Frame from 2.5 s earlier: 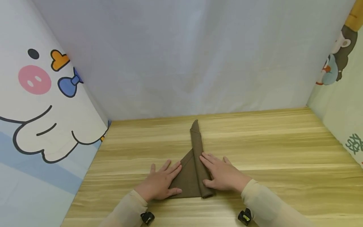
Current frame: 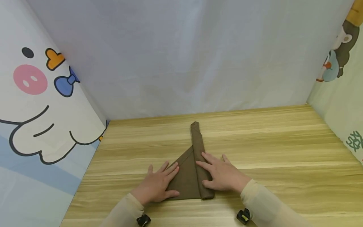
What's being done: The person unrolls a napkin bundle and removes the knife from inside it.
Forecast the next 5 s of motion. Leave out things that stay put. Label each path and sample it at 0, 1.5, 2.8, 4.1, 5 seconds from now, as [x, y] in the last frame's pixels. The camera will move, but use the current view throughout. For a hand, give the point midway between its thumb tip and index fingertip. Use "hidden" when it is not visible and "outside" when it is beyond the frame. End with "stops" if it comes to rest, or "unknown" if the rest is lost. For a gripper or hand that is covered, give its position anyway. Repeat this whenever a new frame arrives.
brown cloth napkin: [193, 168] [186, 170] [188, 168] [190, 167] [191, 166]
left hand: [178, 176] [189, 178] unknown
right hand: [196, 168] [187, 169] [196, 166] [202, 166] [193, 164]

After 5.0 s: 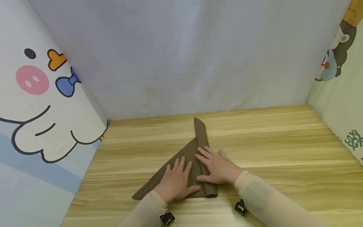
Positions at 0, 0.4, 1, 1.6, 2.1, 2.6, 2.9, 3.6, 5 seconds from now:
brown cloth napkin: [191, 165] [188, 164] [179, 162] [179, 163] [179, 163] [180, 163] [180, 164] stops

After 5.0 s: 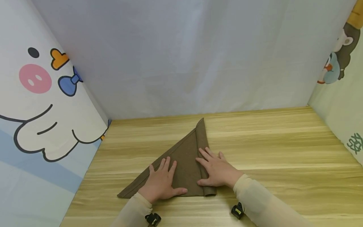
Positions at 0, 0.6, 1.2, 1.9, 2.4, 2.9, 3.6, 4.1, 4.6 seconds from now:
brown cloth napkin: [184, 165] [185, 165] [186, 165] [188, 165] [188, 165] [187, 166] [177, 168] stops
right hand: [194, 166] [198, 165] [204, 163] [214, 162] [210, 161] [208, 164] [197, 168] [195, 167] [190, 170]

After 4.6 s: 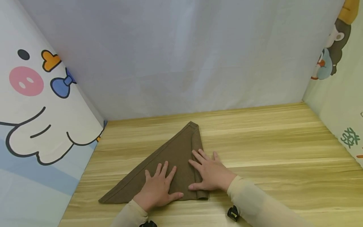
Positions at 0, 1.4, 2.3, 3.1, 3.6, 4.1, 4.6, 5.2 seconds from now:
iridescent table knife: hidden hidden [204, 137] [205, 139] [208, 140] [212, 143] [216, 145] [215, 146]
right hand: [186, 169] [203, 165] [194, 173] [203, 170] [206, 168] [214, 167] [219, 167] [206, 170]

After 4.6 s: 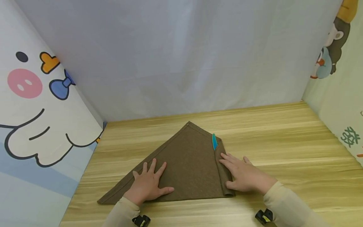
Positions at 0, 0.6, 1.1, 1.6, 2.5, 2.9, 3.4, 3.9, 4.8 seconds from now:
iridescent table knife: [215, 146] [215, 147] [216, 147] [220, 148] [227, 148] [230, 150] [230, 150] [231, 151] [235, 152]
right hand: [218, 167] [205, 171] [209, 169] [214, 167] [222, 166] [225, 166] [225, 166] [221, 170] [226, 168]

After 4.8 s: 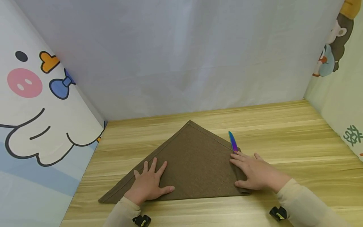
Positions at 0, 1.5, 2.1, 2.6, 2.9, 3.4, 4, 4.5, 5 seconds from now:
iridescent table knife: [236, 151] [238, 152] [238, 153] [244, 153] [246, 153] stops
right hand: [226, 167] [229, 171] [230, 170] [234, 169] [237, 169] [240, 168] [234, 168] [234, 167] [239, 166]

